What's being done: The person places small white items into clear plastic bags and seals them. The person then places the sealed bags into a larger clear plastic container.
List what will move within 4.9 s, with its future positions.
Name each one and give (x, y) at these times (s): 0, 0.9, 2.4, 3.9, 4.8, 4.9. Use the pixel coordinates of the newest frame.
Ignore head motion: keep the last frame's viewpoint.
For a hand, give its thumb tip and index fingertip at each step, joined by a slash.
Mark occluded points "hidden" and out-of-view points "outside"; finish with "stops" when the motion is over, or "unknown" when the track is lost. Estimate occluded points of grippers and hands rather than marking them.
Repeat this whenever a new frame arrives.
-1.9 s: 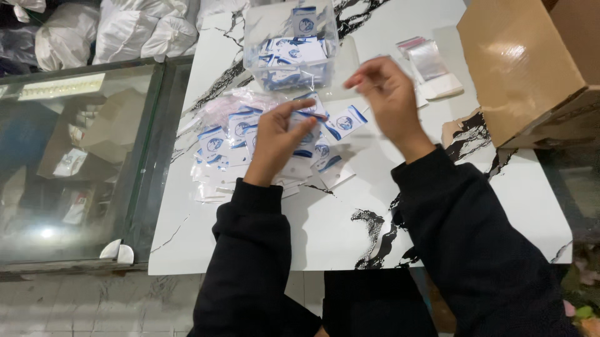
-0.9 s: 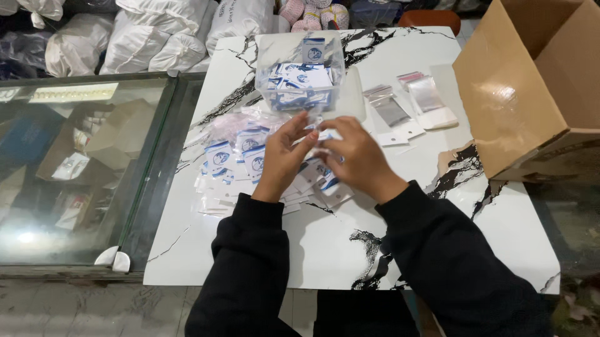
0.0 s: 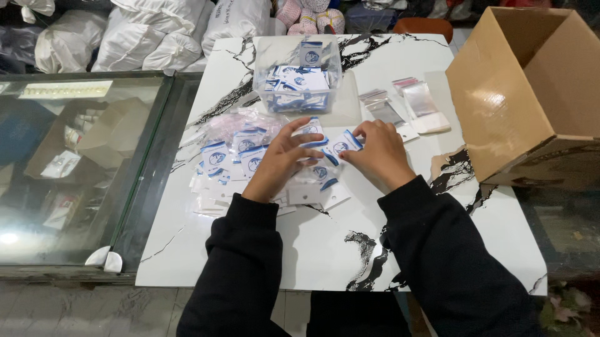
blue and white logo card: (343, 146) (334, 126) (349, 115) (336, 136) (322, 151) (320, 152)
clear bag with white header: (306, 178) (302, 191) stops
left hand: (309, 150)/(311, 120) (314, 143)/(330, 140) (321, 148)/(329, 143) (322, 150)/(329, 149) (331, 159)/(335, 150) (331, 157)/(335, 149)
right hand: (343, 153)/(355, 136) (340, 127)/(353, 123) (355, 117)/(378, 94) (348, 132)/(346, 117) (335, 141)/(335, 130) (332, 142)/(330, 134)

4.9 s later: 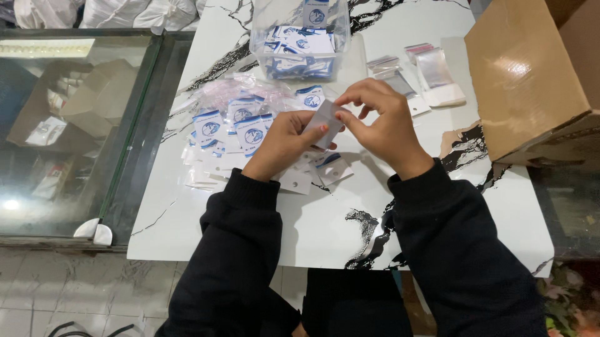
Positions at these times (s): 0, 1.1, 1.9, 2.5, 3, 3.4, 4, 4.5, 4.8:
blue and white logo card: (323, 124) (319, 119) (310, 114) (314, 116) (344, 84) (326, 88) (323, 85) (291, 96) (281, 100)
clear bag with white header: (302, 164) (315, 130) (310, 118) (313, 119) (333, 86) (317, 90) (312, 87) (283, 91) (276, 90)
left hand: (335, 129)/(340, 120) (323, 122)/(331, 99) (335, 125)/(318, 78) (330, 122)/(321, 87) (316, 105)/(262, 65) (312, 101)/(302, 91) (307, 99)/(299, 86) (264, 89)/(271, 89) (259, 81)/(236, 69)
right hand: (336, 113)/(335, 102) (327, 113)/(328, 117) (330, 116)/(337, 105) (333, 108)/(339, 106) (369, 76)/(372, 80) (362, 78)/(357, 83) (356, 87)/(354, 79) (319, 131)/(312, 124) (309, 168)/(301, 166)

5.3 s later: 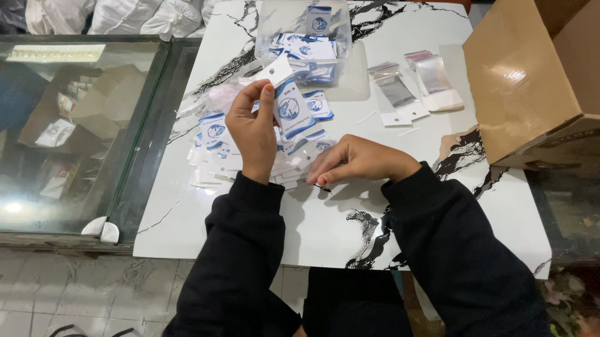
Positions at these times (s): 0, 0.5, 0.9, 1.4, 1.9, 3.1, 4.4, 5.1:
blue and white logo card: (291, 109) (302, 117) (289, 105) (300, 161) (248, 137) (220, 130) stops
clear bag with white header: (287, 99) (298, 108) (283, 98) (291, 165) (248, 145) (220, 137) stops
clear bag with white header: hidden hidden hidden hidden (390, 89) (391, 89) (280, 116) (282, 122)
small stack of logo cards: (317, 106) (317, 106) (317, 106) (317, 106) (317, 106) (317, 106) (300, 100) (343, 102)
left hand: (267, 87)/(268, 84) (290, 98)/(280, 84) (275, 94)/(255, 72) (297, 186)/(287, 154) (272, 156)/(253, 146) (338, 97)/(335, 82) (247, 76)/(251, 63) (252, 77)/(256, 64)
right hand: (319, 185)/(310, 182) (325, 196)/(314, 194) (334, 167)/(329, 170) (364, 113)/(361, 119) (372, 92)/(365, 93) (398, 83)/(401, 84) (302, 107)/(324, 100) (352, 93)/(354, 80)

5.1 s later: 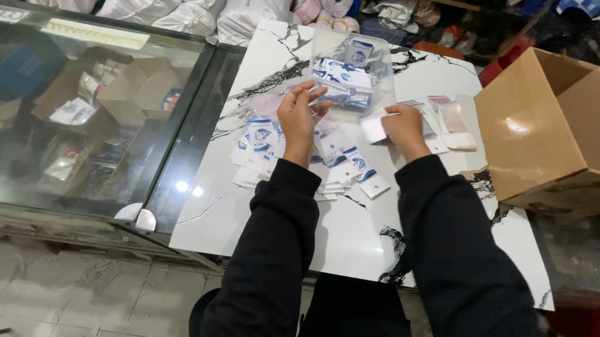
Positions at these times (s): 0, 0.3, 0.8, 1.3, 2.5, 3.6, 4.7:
clear bag with white header: (328, 138) (332, 141) (346, 160) (356, 165) (351, 167) (349, 168) (357, 164)
small stack of logo cards: (377, 129) (377, 134) (388, 133) (415, 133) stops
left hand: (308, 93)/(313, 82) (321, 95)/(331, 88) (361, 118)/(371, 114) (364, 114)/(372, 114) (380, 130)/(366, 137) (381, 138)/(368, 142) (385, 135)/(375, 145)
right hand: (381, 122)/(383, 111) (388, 125)/(387, 120) (383, 125)/(385, 117) (392, 116)/(389, 113) (391, 115)/(386, 113) (394, 127)/(396, 130) (386, 125)/(397, 116)

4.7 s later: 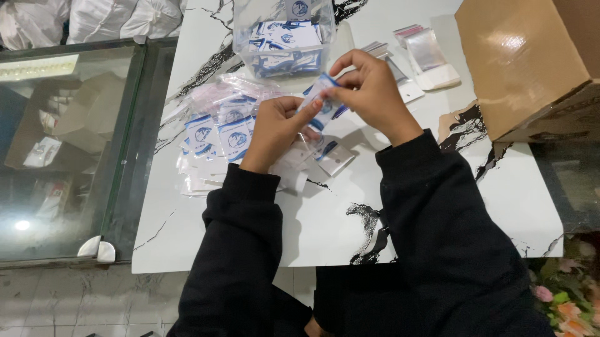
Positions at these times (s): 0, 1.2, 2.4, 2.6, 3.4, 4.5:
blue and white logo card: (319, 102) (311, 117) (308, 122) (308, 123) (306, 127) (313, 137)
left hand: (321, 104)/(317, 117) (320, 110)/(320, 119) (317, 106)/(321, 107) (317, 108)/(320, 112) (314, 113)/(316, 120) (328, 117)/(331, 116)
right hand: (322, 91)/(331, 77) (325, 85)/(325, 84) (318, 87)/(320, 85) (317, 90)/(318, 88) (322, 92)/(325, 92) (334, 84)/(330, 85)

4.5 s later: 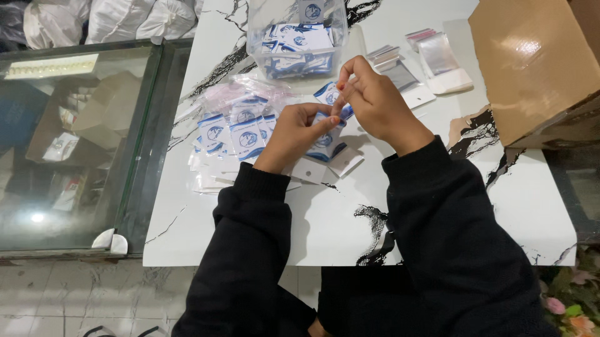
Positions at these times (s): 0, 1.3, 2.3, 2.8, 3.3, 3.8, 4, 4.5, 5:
blue and white logo card: (323, 139) (244, 117) (247, 137) stops
clear bag with white header: (318, 150) (246, 127) (249, 146) stops
small stack of logo cards: (332, 97) (332, 97) (332, 97) (328, 102) (325, 106) (335, 103) (341, 106) stops
clear bag with white header: hidden (389, 65) (386, 71) (324, 116) (303, 132) (310, 134) (313, 136) (310, 139) (322, 142)
blue and white logo card: hidden (335, 98) (335, 98) (332, 100) (328, 102) (337, 98) (336, 92) (347, 88) (353, 75)
left hand: (340, 119)/(342, 118) (245, 124)/(224, 97) (321, 103)/(322, 86) (319, 75)/(337, 82) (287, 76)/(297, 63) (294, 88)/(293, 66) (305, 86)/(310, 73) (308, 83)/(318, 74) (322, 88)/(331, 82)
right hand: (347, 87)/(342, 88) (370, 80)/(370, 72) (400, 77)/(404, 81) (329, 104)/(332, 106) (313, 115)/(319, 122) (334, 105)/(347, 94) (337, 102)/(346, 88) (346, 92)/(349, 85) (360, 72)/(360, 63)

